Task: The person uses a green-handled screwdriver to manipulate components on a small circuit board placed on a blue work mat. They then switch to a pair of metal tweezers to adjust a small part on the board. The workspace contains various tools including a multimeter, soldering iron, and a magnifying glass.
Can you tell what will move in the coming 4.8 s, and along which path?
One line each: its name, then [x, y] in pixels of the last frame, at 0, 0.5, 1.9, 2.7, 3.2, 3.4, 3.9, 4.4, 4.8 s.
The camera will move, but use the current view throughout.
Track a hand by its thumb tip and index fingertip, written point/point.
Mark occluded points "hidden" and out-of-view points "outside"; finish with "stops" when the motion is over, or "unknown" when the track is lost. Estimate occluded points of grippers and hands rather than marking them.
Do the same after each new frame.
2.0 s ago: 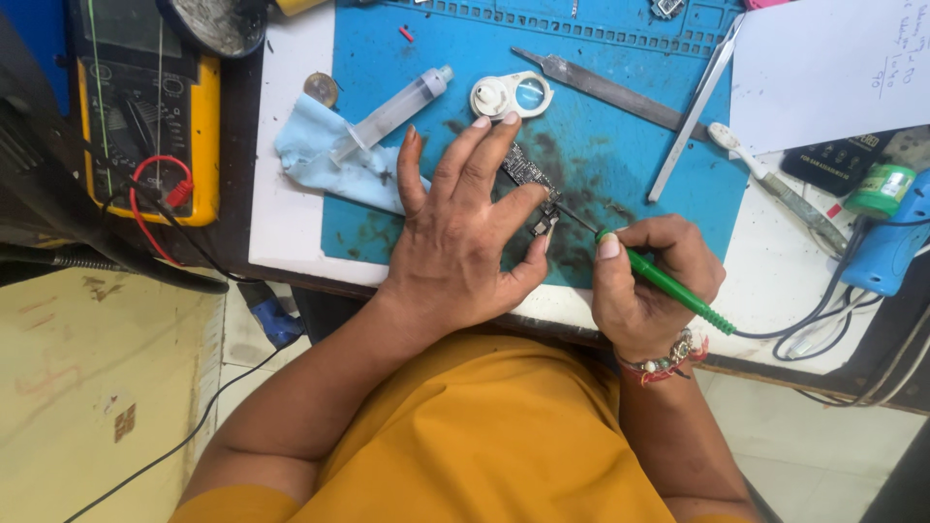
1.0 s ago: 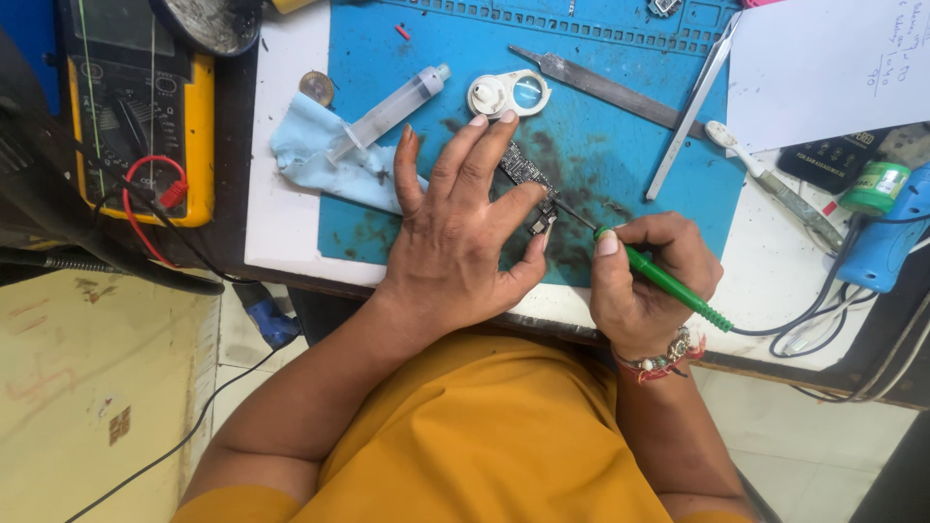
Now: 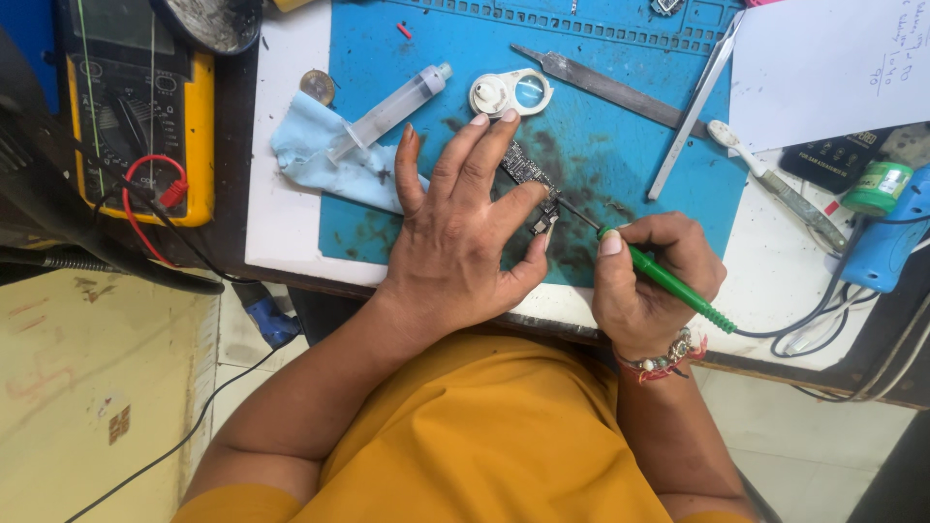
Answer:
green-handled soldering iron: [651, 269] [652, 269] [674, 249] [710, 253] [662, 249] [652, 242] [633, 257] stops
small black circuit board: [529, 174] [530, 174] [536, 175] [567, 203] stops
left hand: [544, 242]/[534, 199] [544, 242]/[534, 199] [544, 242]/[524, 199] [515, 220]/[516, 192] [520, 224]/[521, 164] [520, 221]/[510, 186] [519, 220]/[513, 190] stops
right hand: [617, 229]/[628, 237] [617, 228]/[629, 236] [654, 226]/[670, 225] [694, 235]/[711, 215] [637, 225]/[656, 213] [620, 225]/[637, 210] [601, 228]/[617, 230] stops

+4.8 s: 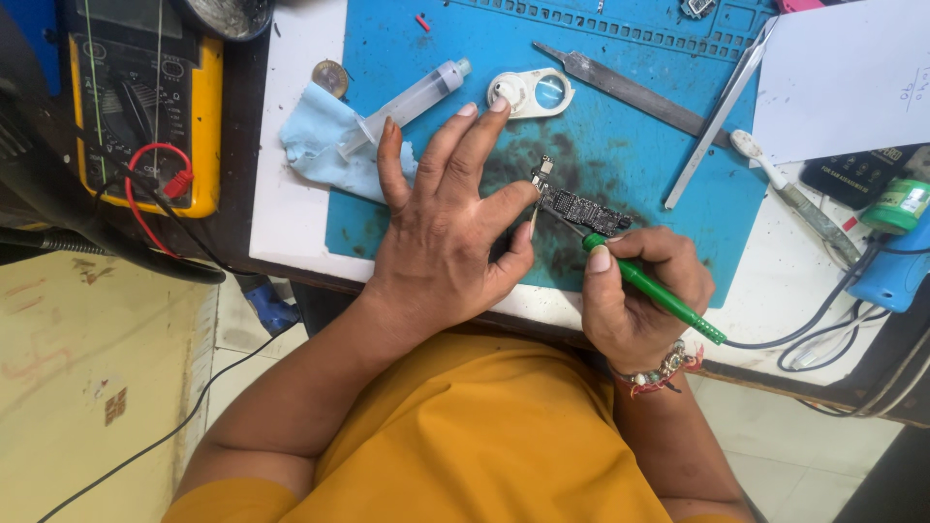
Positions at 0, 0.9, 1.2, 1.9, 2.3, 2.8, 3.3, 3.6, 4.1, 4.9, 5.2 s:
green-handled soldering iron: [635, 276] [634, 276] [635, 275] [631, 272] [635, 271] [635, 270] [634, 269] [651, 269] [643, 236] [706, 249] [690, 249]
small black circuit board: [577, 208] [576, 210] [576, 209] [575, 209] [575, 208] [575, 207] [576, 206] [574, 205] [577, 204] [561, 180] [559, 179]
left hand: [530, 229]/[526, 200] [531, 231]/[526, 202] [530, 230]/[526, 201] [531, 231]/[527, 199] [531, 230]/[527, 200] [532, 229]/[529, 197] [531, 229]/[528, 197] [530, 227]/[527, 195] [532, 223]/[509, 205] [557, 210]/[549, 170] [552, 214]/[547, 157]
right hand: [604, 245]/[621, 247] [603, 245]/[618, 247] [605, 244]/[619, 246] [602, 242]/[618, 244] [605, 240]/[620, 242] [605, 240]/[621, 242] [604, 239]/[620, 241] [627, 239]/[645, 234] [612, 220]/[638, 190] [697, 245]/[710, 198] [678, 234]/[691, 203]

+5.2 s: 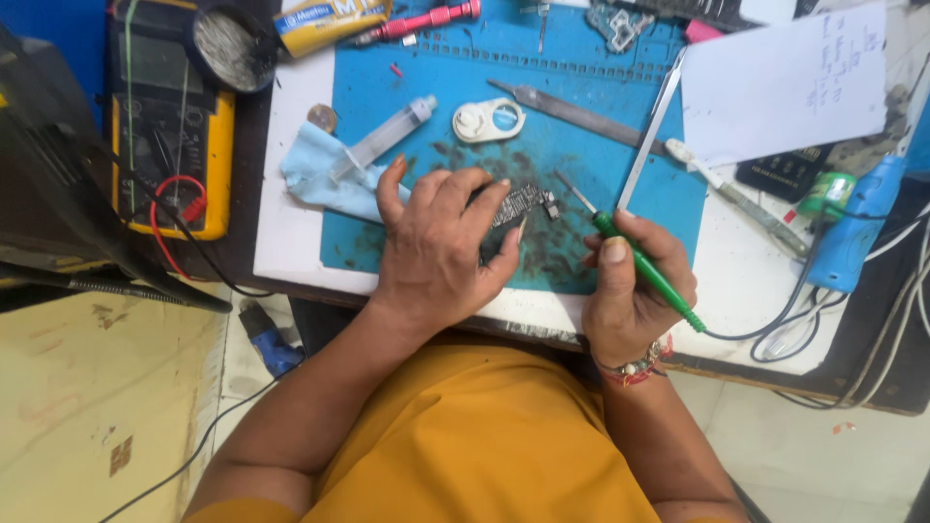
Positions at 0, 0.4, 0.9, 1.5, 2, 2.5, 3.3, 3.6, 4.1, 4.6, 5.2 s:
green-handled soldering iron: [632, 254] [625, 253] [619, 253] [625, 251] [635, 269] [643, 293] [646, 296] [635, 296] [628, 299] [622, 301] [618, 300]
small black circuit board: [516, 205] [517, 207] [516, 211] [518, 216] [516, 239] [517, 256] [518, 246] stops
left hand: [514, 235]/[504, 188] [513, 236]/[508, 194] [512, 239]/[505, 204] [515, 246]/[505, 211] [514, 262]/[507, 232] [520, 280]/[509, 245] [515, 276]/[505, 240] stops
right hand: [619, 241]/[628, 216] [609, 239]/[618, 223] [600, 234]/[610, 225] [605, 237]/[610, 228] [620, 252]/[622, 247] [631, 274]/[634, 269] [629, 275]/[634, 273] [616, 276]/[623, 273] [606, 278]/[613, 276] [600, 276]/[608, 276] [594, 275]/[604, 278]

